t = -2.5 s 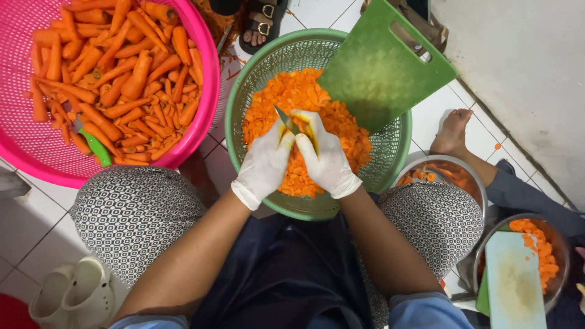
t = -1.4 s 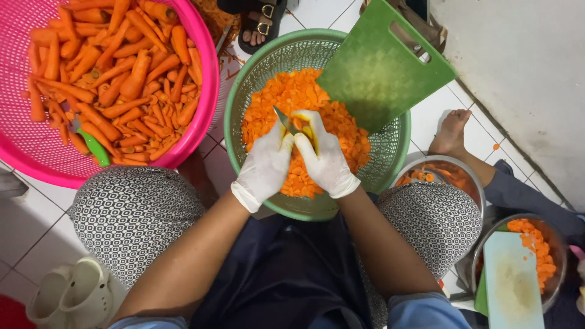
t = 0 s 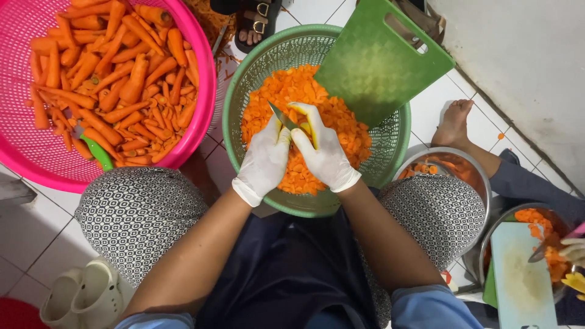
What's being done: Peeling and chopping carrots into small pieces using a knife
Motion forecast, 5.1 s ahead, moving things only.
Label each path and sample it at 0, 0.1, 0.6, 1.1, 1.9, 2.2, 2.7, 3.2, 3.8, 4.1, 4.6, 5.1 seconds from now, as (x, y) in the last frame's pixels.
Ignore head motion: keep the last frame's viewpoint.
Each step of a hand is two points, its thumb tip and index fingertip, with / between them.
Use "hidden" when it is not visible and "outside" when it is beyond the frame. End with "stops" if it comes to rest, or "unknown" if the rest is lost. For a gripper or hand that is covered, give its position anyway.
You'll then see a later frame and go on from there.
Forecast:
pink-handled knife: (288, 122) (288, 121) (286, 119) (297, 111) (285, 124) (294, 113) (286, 120) (284, 122) (284, 124) (289, 115) (289, 115) (285, 120)
left hand: (288, 125)/(294, 121) (294, 128)/(298, 121) (287, 121)/(291, 119) (299, 135)/(303, 132) (288, 124)/(294, 117) (301, 137)/(303, 134) (292, 131)/(298, 125) (290, 129)/(295, 120) (287, 129)/(296, 132) (298, 131)/(300, 140) (297, 137)/(303, 141) (292, 132)/(298, 124)
right hand: (298, 134)/(291, 108) (300, 132)/(294, 111) (298, 133)/(296, 99) (307, 122)/(302, 118) (293, 134)/(287, 103) (301, 124)/(300, 121) (296, 131)/(294, 115) (293, 133)/(289, 105) (291, 132)/(288, 108) (296, 125)/(295, 118) (297, 126)/(297, 117) (293, 130)/(292, 115)

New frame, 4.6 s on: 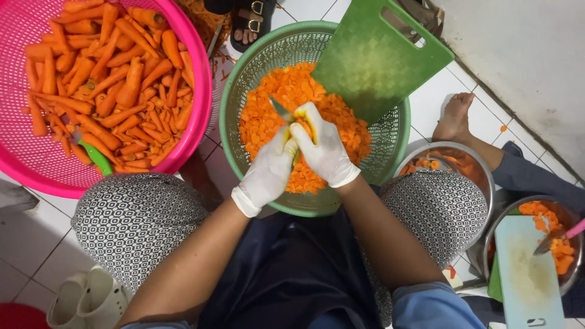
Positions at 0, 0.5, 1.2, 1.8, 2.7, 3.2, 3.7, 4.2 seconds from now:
small carrot piece: (286, 122) (287, 123) (286, 121) (286, 124) (285, 142) (282, 135) (276, 130) (273, 130)
left hand: (295, 139)/(301, 142) (289, 134)/(295, 125) (291, 130)/(297, 140) (290, 129)/(296, 142) (302, 151)/(295, 142) (292, 141)/(292, 133) (285, 135)/(286, 132) (284, 138)/(285, 133)
right hand: (295, 127)/(294, 118) (290, 132)/(289, 116) (290, 135)/(286, 110) (290, 134)/(287, 115) (299, 121)/(301, 115) (292, 126)/(290, 112) (291, 135)/(287, 103) (289, 136)/(286, 104)

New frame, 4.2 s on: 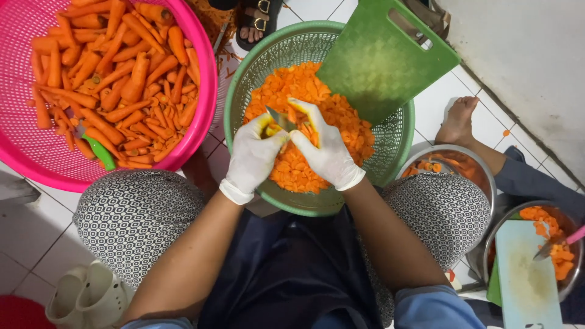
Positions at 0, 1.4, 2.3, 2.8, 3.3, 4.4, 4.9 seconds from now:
pink-handled knife: (286, 124) (295, 114) (291, 116) (287, 121) (285, 121) (281, 127) (289, 121)
small carrot piece: (276, 129) (289, 136) (284, 130) (279, 126) (280, 123) (274, 122) (282, 132)
left hand: (287, 137)/(288, 131) (302, 148)/(301, 133) (300, 142)/(296, 138) (296, 135)/(292, 131) (293, 133)/(294, 129) (283, 138)/(286, 131) (303, 145)/(302, 140)
right hand: (292, 135)/(289, 103) (300, 124)/(301, 121) (298, 128)/(296, 115) (296, 130)/(293, 115) (291, 130)/(290, 121) (289, 138)/(281, 114) (293, 128)/(295, 124)

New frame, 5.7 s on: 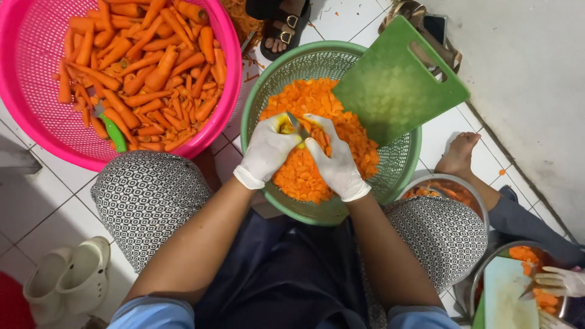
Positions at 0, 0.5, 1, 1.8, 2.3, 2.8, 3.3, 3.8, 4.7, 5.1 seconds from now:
pink-handled knife: (301, 131) (301, 131) (306, 135) (328, 137) (319, 129) (309, 132) (303, 128) (300, 131) (302, 147) (318, 140)
small carrot piece: (291, 127) (293, 132) (297, 134) (294, 122) (296, 121) (293, 113) (288, 115) (288, 122) (284, 132) (212, 110)
left hand: (300, 140)/(302, 131) (304, 147)/(310, 134) (308, 147)/(312, 141) (296, 134)/(302, 124) (301, 134)/(305, 123) (300, 125)/(302, 109) (300, 124)/(302, 115) (305, 132)/(305, 126) (292, 141)/(290, 138) (214, 118)/(217, 111)
right hand: (308, 140)/(305, 113) (309, 141)/(308, 130) (311, 137)/(312, 139) (324, 148)/(320, 134) (318, 133)/(315, 126) (318, 141)/(306, 114) (313, 143)/(304, 114) (309, 142)/(305, 121) (304, 146)/(300, 137) (321, 141)/(324, 142)

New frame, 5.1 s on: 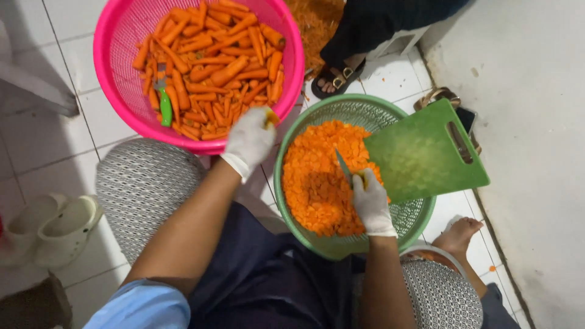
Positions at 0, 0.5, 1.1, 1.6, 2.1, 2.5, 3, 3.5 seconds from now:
pink-handled knife: (349, 175) (342, 193) (334, 189) (337, 185) (371, 183) (422, 190) (423, 172) (457, 172)
thick whole carrot: (229, 71) (229, 71) (229, 71) (237, 73) (352, 123) (403, 178) (409, 156) (433, 146)
left hand: (271, 125)/(275, 120) (216, 114)/(212, 112) (234, 83)/(226, 66) (238, 91)/(232, 88) (359, 133)/(351, 119) (394, 157)/(390, 135) (420, 162)/(402, 155) (454, 156)/(427, 135)
right hand: (353, 177)/(354, 180) (348, 193)/(344, 191) (333, 188)/(336, 191) (336, 187)/(337, 186) (382, 163)/(364, 158) (431, 180)/(406, 166) (426, 164)/(416, 166) (473, 167)/(451, 147)

